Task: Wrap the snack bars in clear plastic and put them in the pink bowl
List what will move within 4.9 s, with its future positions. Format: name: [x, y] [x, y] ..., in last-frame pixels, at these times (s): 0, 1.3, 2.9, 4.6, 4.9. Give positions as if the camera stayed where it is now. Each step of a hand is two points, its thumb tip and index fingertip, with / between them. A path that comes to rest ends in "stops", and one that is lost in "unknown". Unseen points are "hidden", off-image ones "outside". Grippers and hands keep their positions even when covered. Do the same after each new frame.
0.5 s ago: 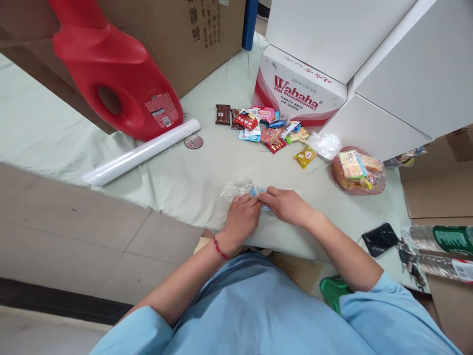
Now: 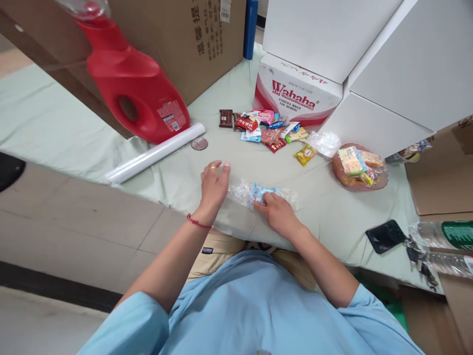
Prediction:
blue snack bar in clear plastic wrap: [263, 194] [270, 194] [265, 189] [379, 172] [379, 173]
left hand: [230, 169]/[226, 166] [267, 209]/[273, 201] [261, 196]/[263, 192] [249, 204]/[254, 203] [249, 204]/[255, 203]
right hand: [263, 208]/[253, 203] [291, 201]/[285, 193] [294, 180]/[284, 185] [387, 167]/[389, 162] [369, 169]/[369, 169]

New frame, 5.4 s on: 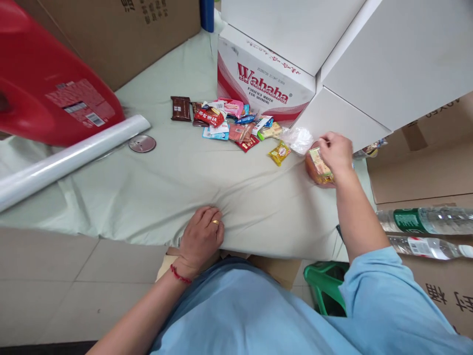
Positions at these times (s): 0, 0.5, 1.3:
crumpled clear plastic piece: [294, 138] [284, 144] [252, 235]
left hand: [218, 220]/[226, 215] [217, 222]/[225, 219] [244, 235]/[245, 227]
right hand: [321, 140]/[317, 141] [288, 146]/[288, 148] [266, 227]/[267, 227]

